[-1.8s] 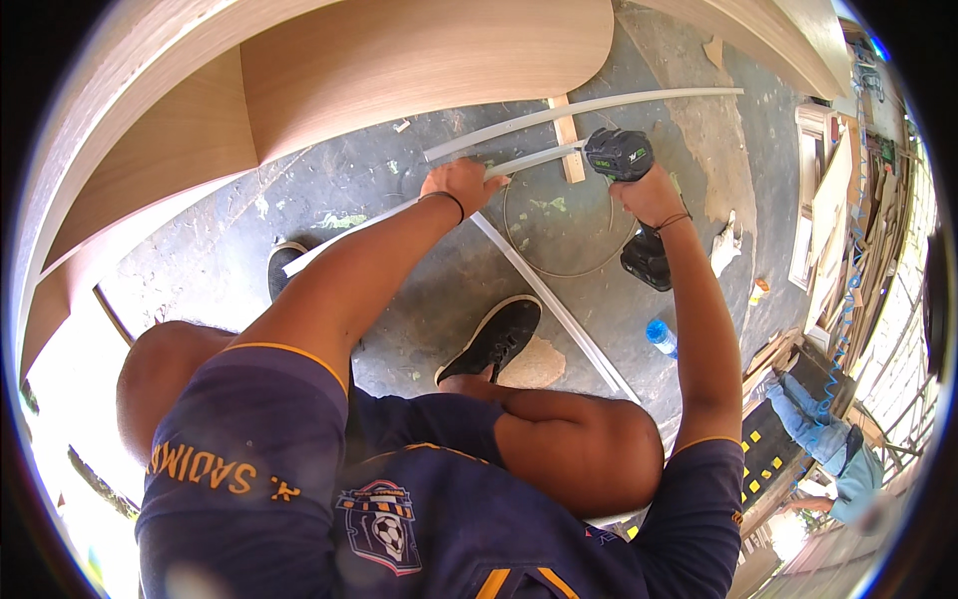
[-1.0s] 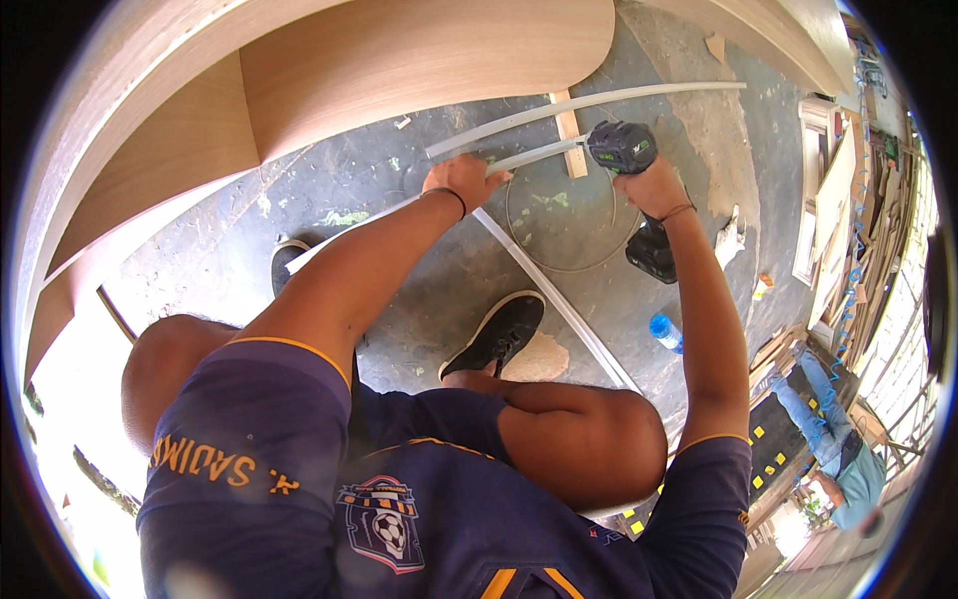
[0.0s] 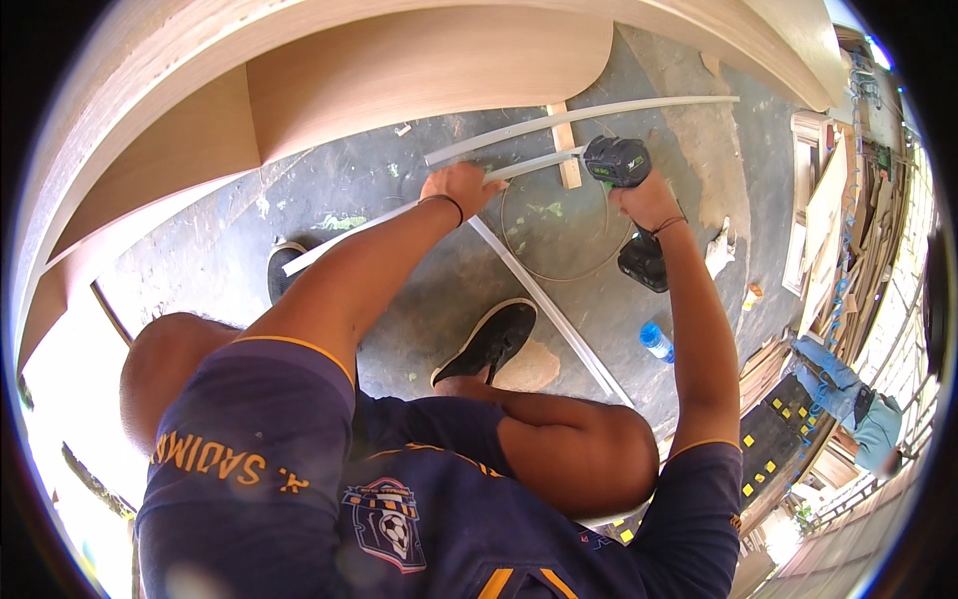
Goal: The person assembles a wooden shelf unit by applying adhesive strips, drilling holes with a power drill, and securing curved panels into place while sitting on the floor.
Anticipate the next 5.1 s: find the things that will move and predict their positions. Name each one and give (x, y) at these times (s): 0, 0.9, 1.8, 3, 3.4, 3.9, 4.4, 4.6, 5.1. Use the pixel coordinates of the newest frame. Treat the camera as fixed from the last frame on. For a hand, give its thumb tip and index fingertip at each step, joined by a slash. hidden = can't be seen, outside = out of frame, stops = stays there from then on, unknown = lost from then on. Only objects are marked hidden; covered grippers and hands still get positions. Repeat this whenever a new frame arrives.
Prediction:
long grey trim strip: (436, 199) (429, 192) (454, 190) (458, 193) (457, 190) (457, 191) (460, 195) (462, 191) (469, 192)
left hand: (505, 182)/(477, 187) (504, 182)/(478, 184) (498, 179)/(463, 179) (504, 183)/(469, 182) (503, 181)/(469, 181) (499, 180)/(465, 182) (496, 178)/(463, 177) stops
right hand: (614, 189)/(617, 183) (612, 186)/(617, 171) (603, 185)/(609, 181) (606, 185)/(614, 186) (606, 184)/(614, 184) (606, 185)/(611, 189) (599, 188)/(602, 190) stops

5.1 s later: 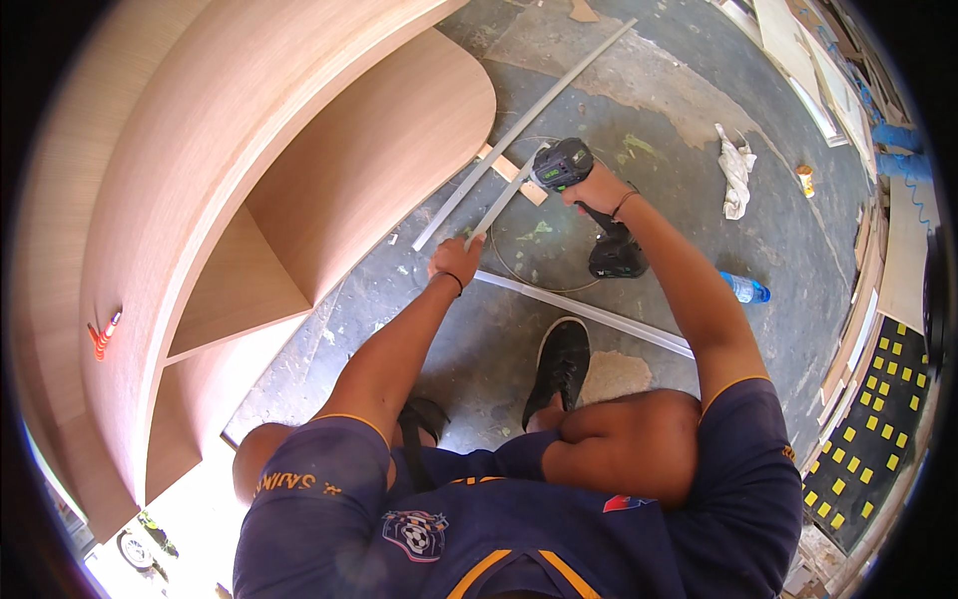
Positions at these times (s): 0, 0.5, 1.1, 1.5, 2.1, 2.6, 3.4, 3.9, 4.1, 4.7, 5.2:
black and green cordless drill: (572, 175) (610, 164) (619, 176) (609, 207) (591, 225) (590, 221) (579, 230) (586, 230) (599, 225) (607, 221) (603, 214)
long grey trim strip: (455, 258) (451, 254) (463, 248) (519, 171) (519, 171) (519, 171) (519, 171) (519, 171) (458, 261) (507, 186) (503, 199)
left hand: (482, 237)/(464, 248) (484, 239)/(470, 240) (482, 239)/(472, 234) (479, 205)/(483, 198) (510, 184)/(519, 179) (505, 183)/(515, 179) (507, 182)/(524, 182) (502, 239)/(482, 224) (447, 289)/(429, 269) (495, 206)/(484, 191) (474, 243)/(469, 254)
right hand: (563, 196)/(564, 191) (595, 181)/(595, 170) (606, 192)/(605, 183) (600, 230)/(594, 217) (584, 249)/(574, 224) (581, 244)/(573, 217) (565, 249)/(566, 223) (569, 244)/(567, 223) (584, 242)/(584, 219) (590, 239)/(588, 216) (589, 229)/(584, 211)

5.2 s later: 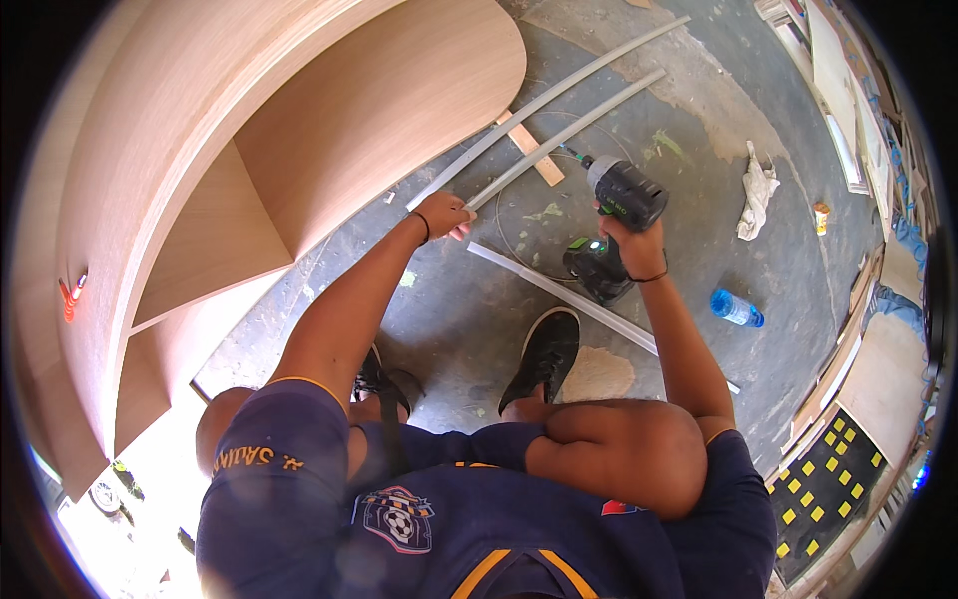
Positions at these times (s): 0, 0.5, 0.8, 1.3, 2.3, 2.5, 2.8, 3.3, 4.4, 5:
black and green cordless drill: (623, 210) (612, 198) (608, 182) (596, 155) (592, 145) stops
long grey trim strip: (516, 172) (541, 156) stops
left hand: (476, 212)/(469, 222) (514, 187)/(511, 201) (522, 180)/(521, 195) (524, 187)/(518, 204) stops
right hand: (605, 222)/(603, 202) (597, 215)/(594, 194) (601, 202)/(600, 186) (592, 175)/(599, 170) (588, 168)/(594, 159) stops

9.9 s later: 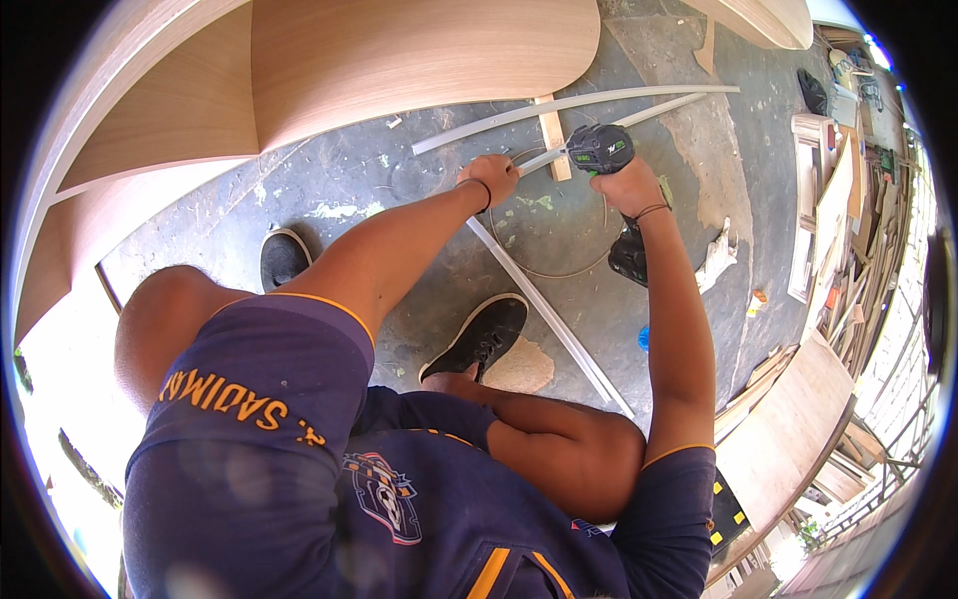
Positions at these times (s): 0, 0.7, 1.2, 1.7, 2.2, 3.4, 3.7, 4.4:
left hand: (518, 169)/(506, 179) (518, 171)/(507, 179) (517, 170)/(506, 179) (518, 171)/(507, 179) (519, 171)/(507, 177) (513, 155)/(503, 160) (510, 153)/(500, 157) (505, 154)/(495, 159)

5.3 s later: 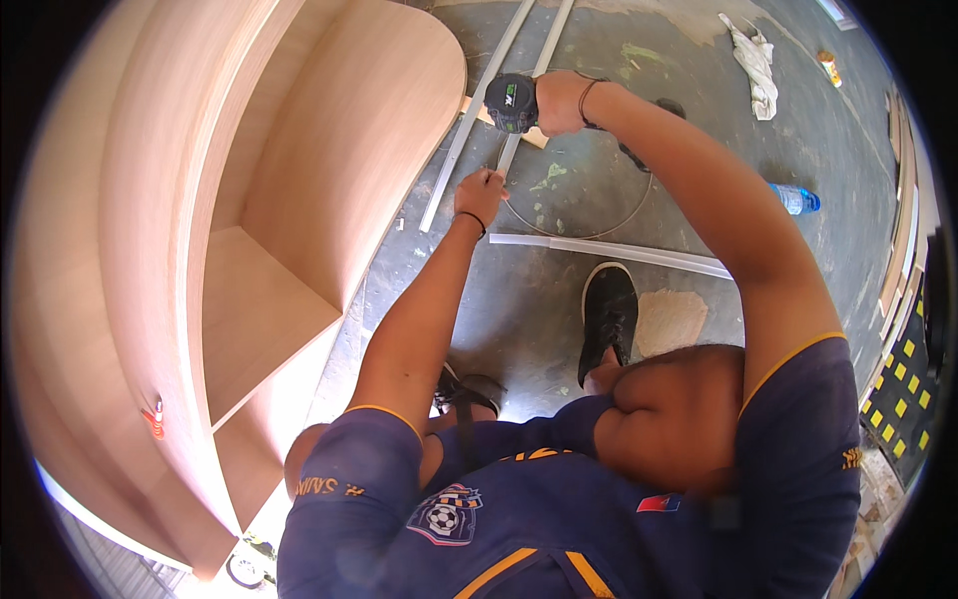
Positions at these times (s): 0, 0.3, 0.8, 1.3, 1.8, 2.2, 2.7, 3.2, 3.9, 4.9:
black and green cordless drill: (524, 108) (530, 103) (552, 102) (577, 87) (662, 91) (668, 112) (691, 111) (679, 107) (677, 132) (686, 148)
long grey trim strip: (518, 127) (520, 122) (526, 118) (519, 107) (466, 102) (481, 91) (505, 84) (368, 103) (349, 108) (343, 105)
left hand: (501, 172)/(502, 187) (502, 170)/(504, 185) (504, 177)/(505, 185) (487, 185)/(491, 194) (419, 180)/(424, 186) (422, 176)/(417, 169) (460, 169)/(467, 179) (328, 210)/(328, 215) (304, 243)/(297, 234) (332, 133)/(324, 128)
right hand: (561, 123)/(565, 126) (564, 127)/(564, 127) (573, 126)/(577, 126) (587, 115)/(585, 108) (645, 102)/(648, 79) (651, 125)/(654, 103) (669, 119)/(671, 97) (658, 114)/(659, 93) (656, 137)/(665, 125) (664, 283)/(664, 236)

